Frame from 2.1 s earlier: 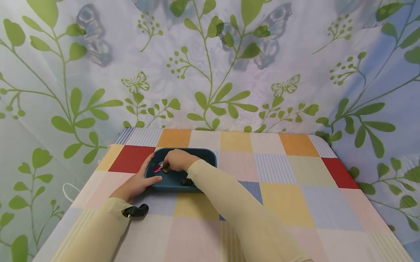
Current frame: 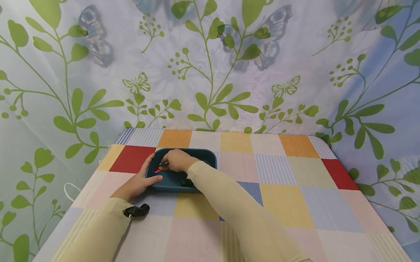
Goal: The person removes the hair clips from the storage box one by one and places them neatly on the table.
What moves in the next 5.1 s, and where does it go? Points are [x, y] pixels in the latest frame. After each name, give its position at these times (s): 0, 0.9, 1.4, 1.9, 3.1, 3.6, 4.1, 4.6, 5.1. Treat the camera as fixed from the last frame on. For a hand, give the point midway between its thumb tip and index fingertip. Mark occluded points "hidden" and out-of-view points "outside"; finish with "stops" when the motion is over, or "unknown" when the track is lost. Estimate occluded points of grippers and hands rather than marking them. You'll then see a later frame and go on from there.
red hair clip: hidden hidden [181, 148] [196, 145] [226, 148] [227, 152] [225, 154] stops
right hand: [167, 166] [170, 157] [181, 150] [196, 142] [227, 149] [229, 155] [226, 158] stops

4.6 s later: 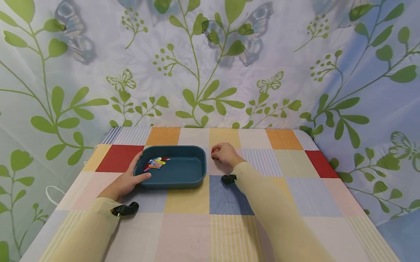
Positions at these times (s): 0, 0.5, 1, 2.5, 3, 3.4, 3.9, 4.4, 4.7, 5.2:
right hand: [215, 153] [215, 154] [215, 155] [214, 156] [215, 155] [215, 155] [215, 156] [215, 156] [216, 154] [205, 135]

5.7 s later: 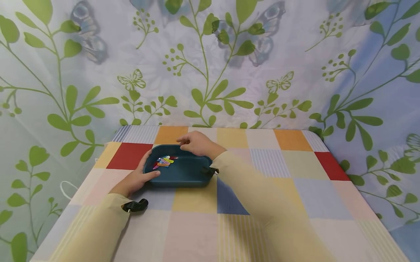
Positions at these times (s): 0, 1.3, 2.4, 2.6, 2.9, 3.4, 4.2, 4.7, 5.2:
orange hair clip: [163, 164] [163, 164] [163, 164] [163, 163] hidden hidden hidden [161, 152] [170, 143]
right hand: [181, 145] [166, 166] [164, 166] [163, 166] [165, 169] [166, 167] [163, 161] [162, 155] [168, 145]

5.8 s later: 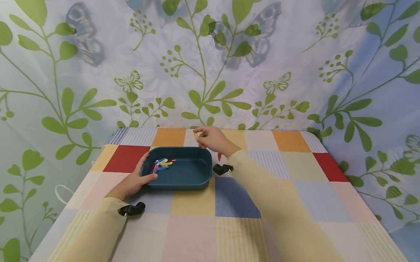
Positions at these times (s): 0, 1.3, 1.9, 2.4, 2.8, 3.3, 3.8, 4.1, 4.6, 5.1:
orange hair clip: [196, 135] [227, 149] [225, 152] [224, 154] stops
right hand: [197, 136] [228, 153] [226, 154] [226, 155] [226, 157] [226, 157] [226, 157] [226, 157] [217, 141] [193, 142]

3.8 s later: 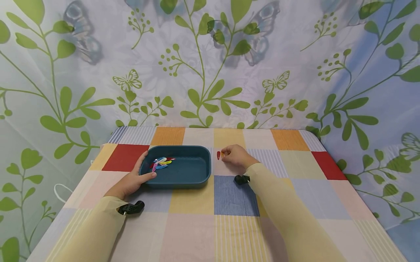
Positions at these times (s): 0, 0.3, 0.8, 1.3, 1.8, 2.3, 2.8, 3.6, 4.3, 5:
right hand: [225, 156] [225, 156] [216, 140] [192, 140] [171, 149] [160, 158] [159, 168] [160, 168] stops

